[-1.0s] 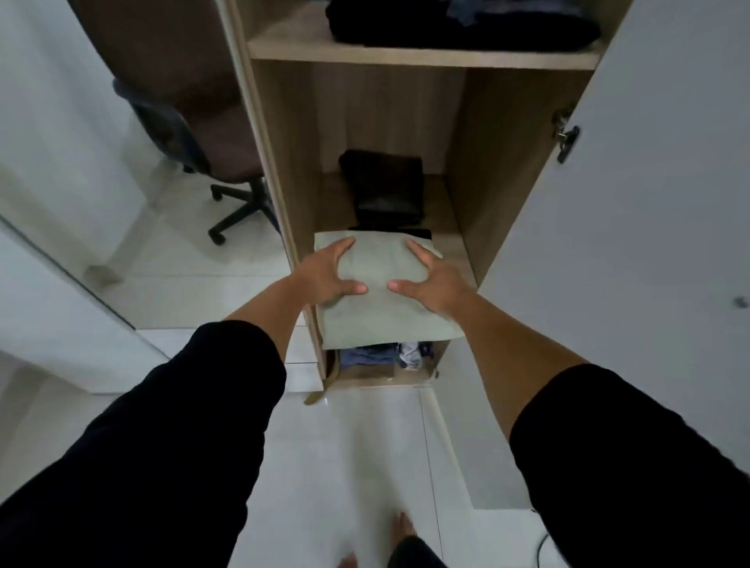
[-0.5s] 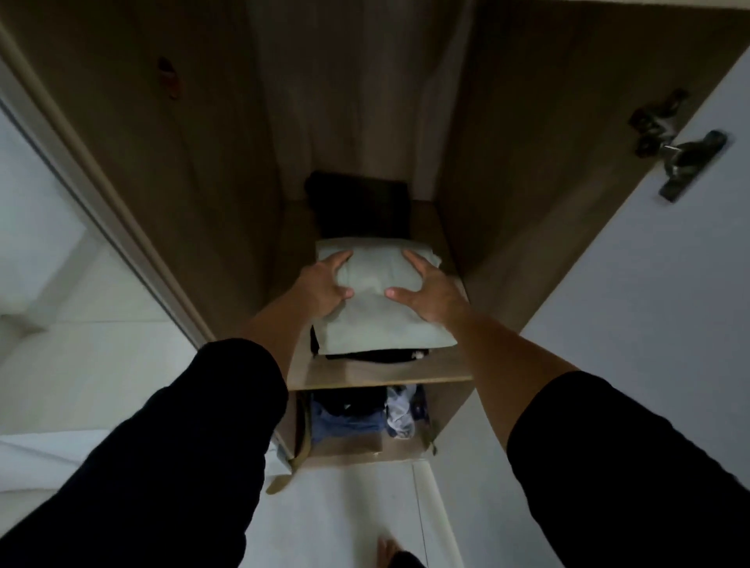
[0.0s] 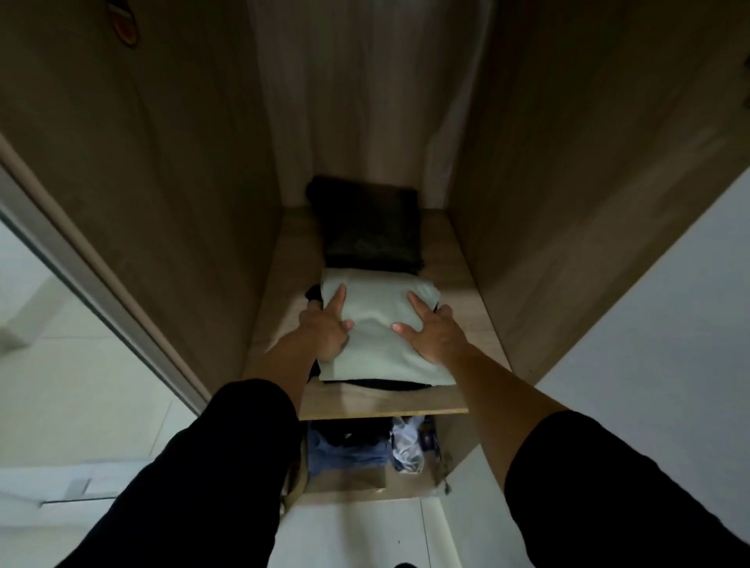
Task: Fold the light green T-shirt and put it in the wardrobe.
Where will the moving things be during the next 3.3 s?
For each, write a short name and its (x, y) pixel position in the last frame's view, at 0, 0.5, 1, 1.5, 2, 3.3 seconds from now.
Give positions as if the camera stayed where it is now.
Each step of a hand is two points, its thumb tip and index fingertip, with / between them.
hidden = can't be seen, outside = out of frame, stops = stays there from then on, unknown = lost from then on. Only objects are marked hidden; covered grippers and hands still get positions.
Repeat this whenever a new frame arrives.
folded light green T-shirt: (381, 328) (384, 350) (384, 350) (384, 350) (384, 350) hidden
left hand: (350, 319)/(338, 280) (320, 426)/(270, 254) unknown
right hand: (392, 321)/(411, 290) (443, 375)/(498, 254) unknown

